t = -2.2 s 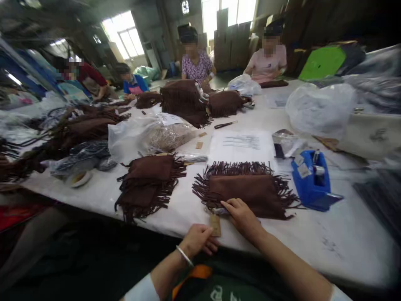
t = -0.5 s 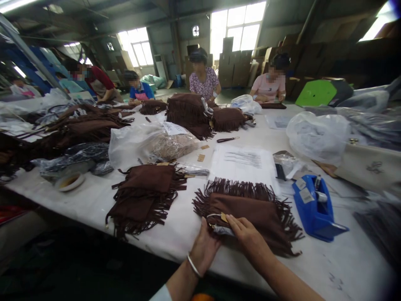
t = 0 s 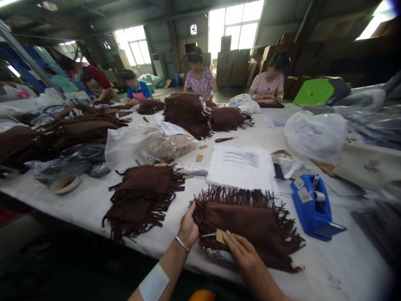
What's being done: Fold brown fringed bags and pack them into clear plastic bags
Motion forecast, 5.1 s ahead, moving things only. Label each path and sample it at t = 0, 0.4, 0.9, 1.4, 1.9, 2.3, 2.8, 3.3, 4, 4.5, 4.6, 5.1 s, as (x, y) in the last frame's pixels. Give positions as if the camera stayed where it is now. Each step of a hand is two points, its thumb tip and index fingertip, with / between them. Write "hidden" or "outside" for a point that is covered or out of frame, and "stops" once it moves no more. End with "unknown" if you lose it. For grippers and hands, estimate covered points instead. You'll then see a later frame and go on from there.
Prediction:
brown fringed bag with tag: (244, 228) (249, 228) (246, 223) (251, 226) (242, 227) (243, 230) (241, 219) (245, 217) (246, 233) (243, 231) (244, 231) (241, 226)
left hand: (199, 202)/(209, 202) (236, 232)/(240, 220) (271, 259)/(283, 241) (279, 261)/(291, 256) (281, 275)/(288, 281) (200, 196)/(202, 201) (221, 179)/(230, 191) (237, 207)/(244, 198) (228, 192)/(228, 190) (232, 203)/(233, 205) (232, 208)/(233, 211) (232, 231)/(240, 231)
right hand: (241, 255)/(226, 237) (243, 279)/(234, 253) (340, 296)/(306, 278) (330, 238)/(286, 218) (262, 242)/(257, 218) (301, 216)/(285, 220) (261, 185)/(253, 195) (258, 196)/(244, 198) (246, 194)/(238, 189) (279, 190)/(267, 188) (295, 195)/(280, 191) (265, 236)/(259, 218)

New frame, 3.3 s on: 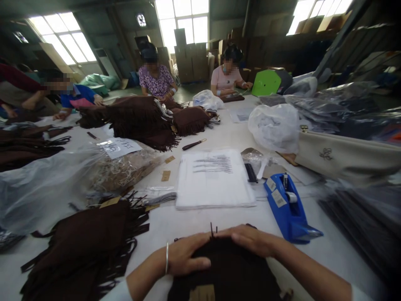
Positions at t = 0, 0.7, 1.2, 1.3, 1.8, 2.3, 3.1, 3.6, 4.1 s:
brown fringed bag with tag: (222, 269) (228, 291) (225, 280) (226, 283) (221, 278) (218, 264) (222, 272) (221, 259) (221, 259)
left hand: (210, 264)/(218, 237) (198, 234)/(199, 224) (206, 245)/(208, 246) (206, 255)/(208, 258) (210, 300)/(221, 292) (211, 211)/(213, 201) (206, 201)/(205, 202) (214, 199)/(209, 201) (195, 173)/(196, 180)
right hand: (233, 239)/(218, 237) (218, 237)/(209, 224) (255, 219)/(242, 212) (273, 217)/(256, 211) (250, 291)/(239, 261) (226, 280)/(215, 248) (257, 243)/(254, 243) (226, 209)/(224, 204) (228, 204)/(225, 213)

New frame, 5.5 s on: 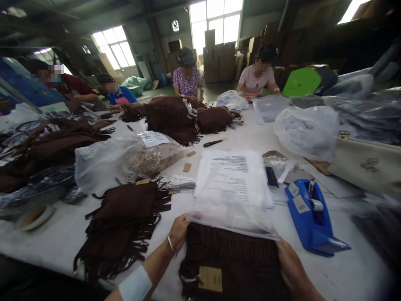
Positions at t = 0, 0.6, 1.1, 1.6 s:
brown fringed bag with tag: (232, 263) (233, 269) (241, 291) outside
clear plastic bag: (232, 199) (233, 224) (240, 254) outside
left hand: (196, 216)/(200, 216) (187, 243)/(194, 238) unknown
right hand: (271, 232)/(261, 227) (283, 262)/(275, 250) unknown

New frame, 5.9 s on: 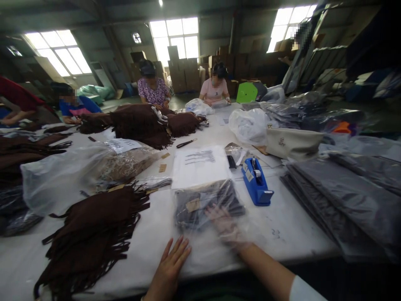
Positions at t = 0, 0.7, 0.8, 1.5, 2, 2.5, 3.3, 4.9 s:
brown fringed bag with tag: (208, 207) (208, 210) (208, 210) (214, 215) (205, 228) (208, 228) (205, 226) (208, 231)
clear plastic bag: (210, 223) (212, 228) (211, 228) (214, 230) (206, 234) (209, 233) (205, 230) (209, 235)
left hand: (173, 264)/(192, 250) (159, 276)/(188, 256) (156, 271)/(185, 252) (176, 269)/(189, 257) (162, 237)/(163, 241) (206, 231)/(202, 232) (203, 226)/(201, 230) (200, 229)/(200, 230)
right hand: (218, 224)/(205, 215) (263, 229)/(250, 225) (269, 235)/(252, 224) (247, 234)/(238, 220) (246, 238)/(245, 235) (243, 234)/(243, 236) (249, 224)/(243, 217) unknown

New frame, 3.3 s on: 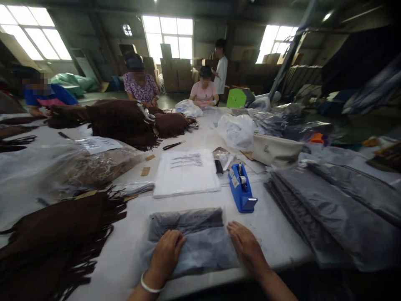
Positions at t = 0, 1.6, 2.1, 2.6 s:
left hand: (184, 238)/(182, 241) (181, 241)/(181, 242) (184, 246)/(182, 243) (174, 255)/(172, 246)

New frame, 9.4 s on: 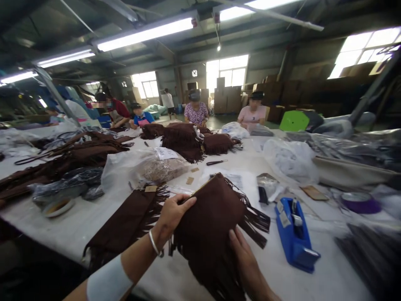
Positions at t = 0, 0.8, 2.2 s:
brown fringed bag with tag: (212, 227) (219, 241) (220, 262)
left hand: (194, 198)/(192, 199) (206, 268)/(211, 270) (219, 288)/(227, 281)

